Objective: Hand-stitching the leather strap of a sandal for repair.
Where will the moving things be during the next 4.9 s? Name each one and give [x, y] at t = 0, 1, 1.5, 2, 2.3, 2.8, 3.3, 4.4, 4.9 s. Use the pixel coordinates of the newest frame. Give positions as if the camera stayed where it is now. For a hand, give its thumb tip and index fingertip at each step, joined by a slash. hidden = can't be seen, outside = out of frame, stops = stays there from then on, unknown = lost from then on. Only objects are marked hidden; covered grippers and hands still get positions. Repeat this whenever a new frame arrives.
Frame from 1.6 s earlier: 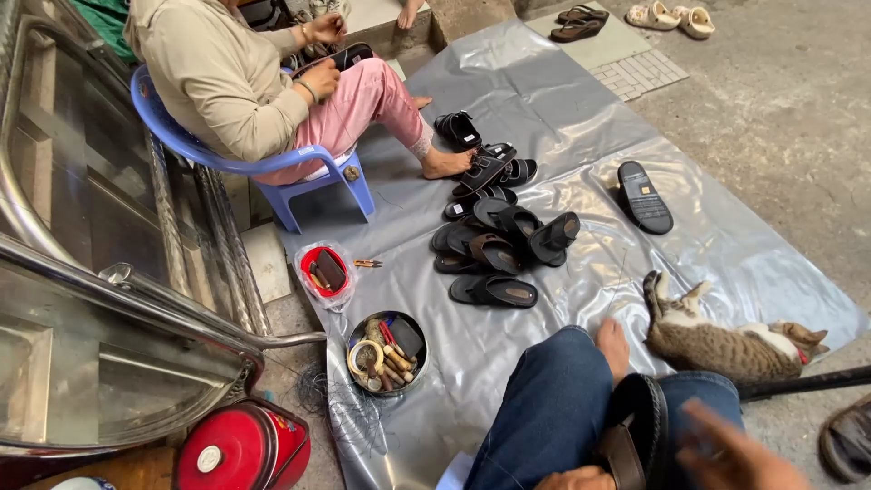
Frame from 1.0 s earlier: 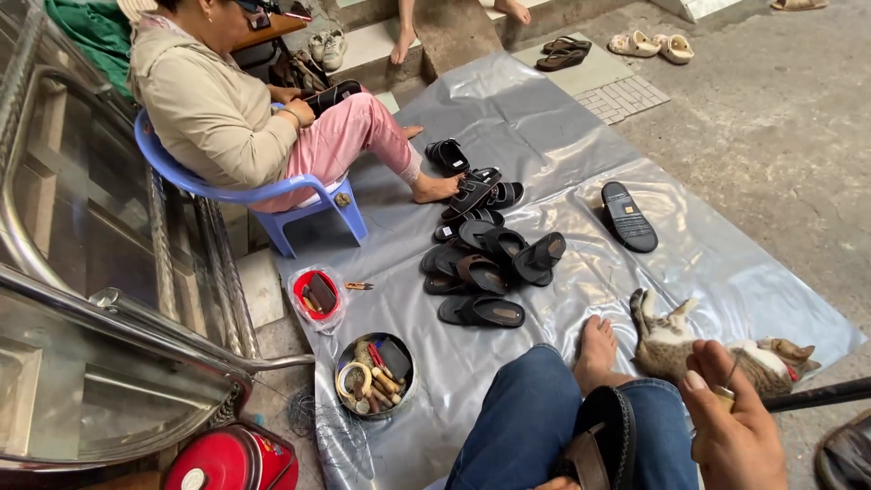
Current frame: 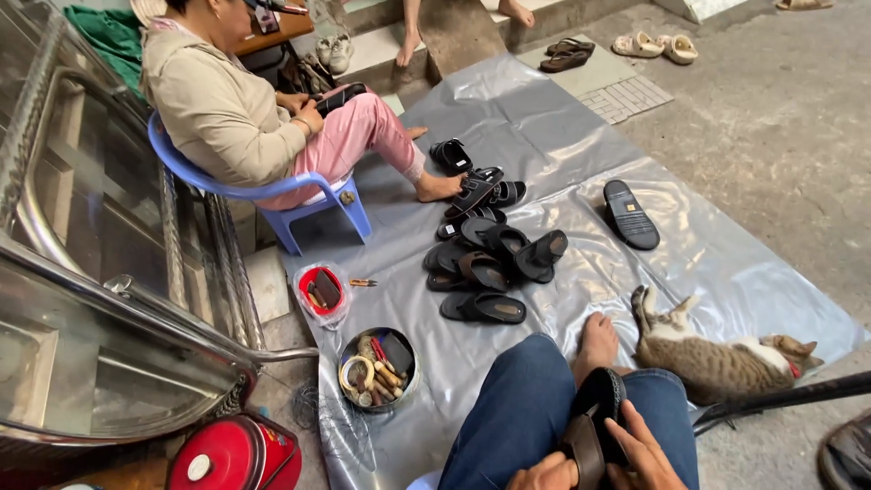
black sandal with brown leather strap: [593, 436] [597, 442] [600, 450] [598, 437] [601, 437] [592, 473] [597, 459] [597, 459] [599, 452]
stitching awl: hidden hidden hidden hidden hidden [644, 473] outside outside outside
right hand: [614, 471]/[603, 424] [613, 476]/[620, 433] [635, 489]/[629, 436] [812, 426]/[805, 384] [625, 455]/[619, 434] [633, 482]/[628, 443] outside outside outside

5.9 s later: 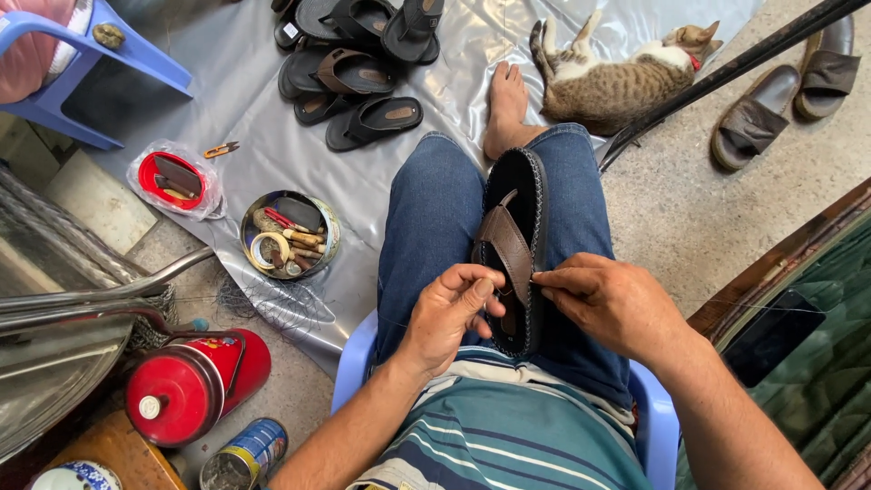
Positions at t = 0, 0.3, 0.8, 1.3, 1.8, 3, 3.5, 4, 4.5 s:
stitching awl: [536, 282] [535, 282] [537, 281] [536, 280] [577, 270] [574, 299] [724, 223] [565, 274] [575, 282]
thin stitching thread: [498, 294] [493, 311] [489, 311] [522, 301] [558, 291] [534, 300] [556, 286] [536, 286] [533, 277]
left hand: [488, 281]/[496, 277] [475, 308]/[477, 305] [489, 292]/[496, 288] [508, 297]/[497, 293] [493, 298]/[513, 274] [526, 307]/[529, 302] [503, 311]/[497, 287] [482, 326]/[496, 323] [502, 301]/[499, 270]
right hand: [548, 293]/[538, 281] [547, 293]/[538, 280] [549, 293]/[539, 280] [544, 289]/[535, 278] [617, 292]/[579, 260] [551, 306]/[551, 301] [718, 216]/[721, 188] [537, 272]/[532, 265] [543, 273]/[541, 271]

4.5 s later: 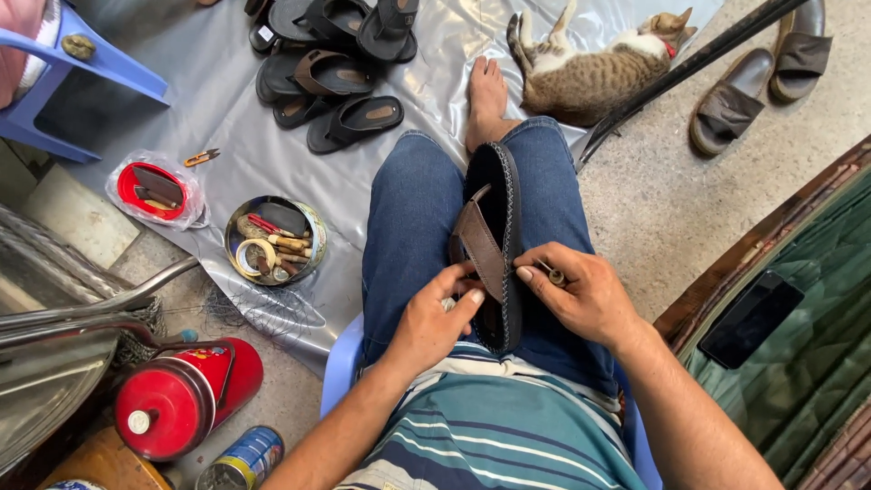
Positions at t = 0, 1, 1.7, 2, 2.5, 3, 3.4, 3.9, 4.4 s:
stitching awl: [551, 274] [587, 280] [527, 275] [527, 273] [529, 274] [531, 274] [532, 274] [525, 275] [516, 270]
thin stitching thread: [514, 271] [523, 302] [395, 299] [395, 299] [395, 299] [395, 299] [395, 299] hidden hidden
left hand: [482, 296]/[479, 266] [374, 283]/[375, 264] [492, 298]/[486, 251] [511, 295]/[508, 257] [536, 291]/[515, 266] [518, 287]/[506, 263] [520, 285]/[507, 259] [508, 294]/[490, 254] [452, 313]/[460, 303]
right hand: [519, 266]/[517, 264] [574, 298]/[558, 262] [541, 287]/[520, 273] [553, 289]/[524, 272] [557, 278]/[540, 265] [540, 278]/[521, 264] [535, 270]/[523, 260] [526, 275]/[520, 263] [528, 276]/[519, 266]

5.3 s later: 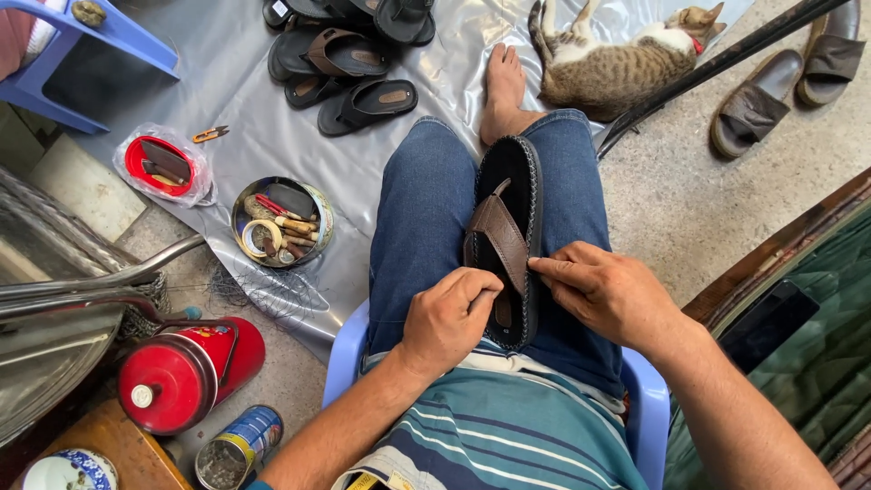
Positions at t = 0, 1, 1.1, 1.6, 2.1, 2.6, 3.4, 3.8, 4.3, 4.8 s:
black sandal with brown leather strap: [505, 242] [504, 241] [507, 241] [507, 238] [508, 242] [505, 244] [507, 240] [513, 234] [553, 257] [551, 255]
stitching awl: [533, 264] [567, 290] [592, 295] [549, 283] outside [579, 279] [580, 272] [555, 291] [626, 313] [611, 315]
thin stitching thread: hidden [548, 282] [551, 283] [529, 285] [553, 272] [528, 273] [527, 272] [535, 266] hidden hidden
left hand: [495, 287]/[501, 288] [536, 282]/[538, 268] [528, 277]/[531, 269] [520, 295]/[524, 293] [497, 301]/[493, 279] [483, 313]/[496, 312] [487, 288]/[496, 298] [495, 305]/[503, 274] [536, 318]/[529, 263] [544, 310]/[548, 262]
right hand: [549, 283]/[532, 264] [588, 314]/[553, 265] [562, 319]/[549, 259] [542, 295]/[551, 289] [845, 228]/[845, 225] [549, 282]/[545, 276] [545, 274]/[544, 267] [521, 322]/[549, 260] [593, 313]/[575, 288] [585, 317]/[566, 307]

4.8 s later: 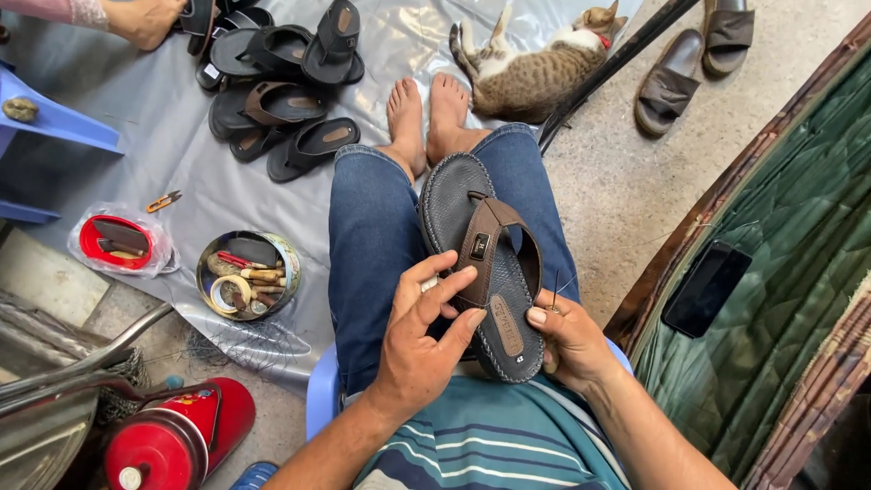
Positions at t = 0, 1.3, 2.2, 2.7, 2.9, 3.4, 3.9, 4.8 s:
black sandal with brown leather strap: [482, 264] [448, 261] [451, 257] [450, 264] [447, 264] [459, 259] [455, 259] [439, 259]
stitching awl: [553, 308] [530, 291] [479, 277] [478, 277] [478, 277] [478, 278] [478, 280] [504, 264]
thin stitching thread: hidden [491, 290] hidden hidden hidden hidden [411, 311] [485, 284]
left hand: [477, 318]/[468, 274] [406, 358]/[412, 356] [464, 298]/[459, 302] [471, 303]/[464, 307] [470, 308]/[463, 305] [411, 336]/[421, 331] [437, 299]/[444, 288] [466, 310]/[443, 280]
right hand: [528, 314]/[513, 308] [526, 300]/[515, 281] [504, 288]/[475, 280] [504, 294]/[479, 279] [496, 294]/[483, 278] [500, 293]/[485, 277] [492, 292]/[479, 279] [543, 292]/[499, 260]

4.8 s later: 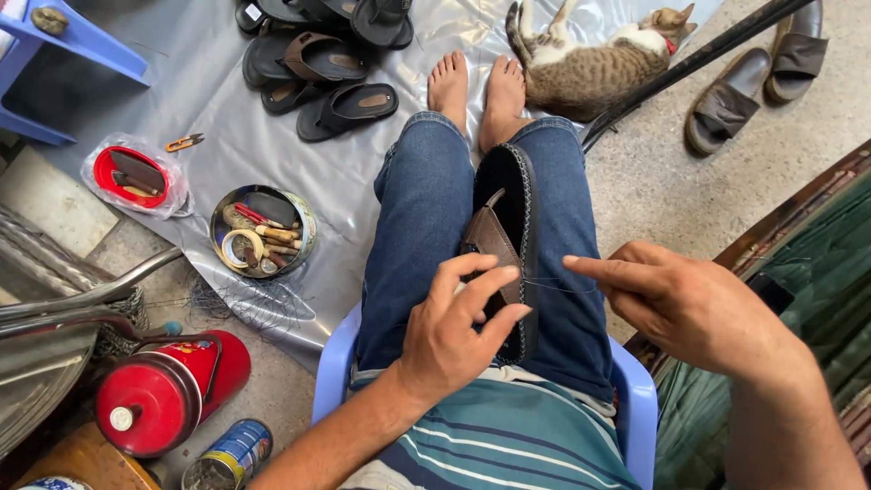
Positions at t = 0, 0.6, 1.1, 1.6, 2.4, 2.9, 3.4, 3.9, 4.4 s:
black sandal with brown leather strap: [502, 249] [501, 249] [505, 251] [501, 255] [507, 252] [505, 250] [507, 267] [499, 258] [495, 256]
stitching awl: [568, 265] [572, 283] [548, 286] [554, 280] [565, 269] [581, 279] [586, 317] [585, 346] [545, 285]
thin stitching thread: [547, 283] [543, 279] [533, 295] [510, 299] [470, 305] [536, 278] [536, 307] [539, 314] [542, 303]
left hand: [522, 307]/[507, 273] [520, 287]/[523, 278] [520, 306]/[525, 302] [494, 314]/[500, 298] [393, 285]/[418, 289] [500, 284]/[510, 279] [493, 316]/[504, 324] [392, 297]/[380, 268] [494, 291]/[477, 297]
right hand: [607, 302]/[563, 260] [546, 305]/[536, 257] [543, 302]/[552, 289] unknown

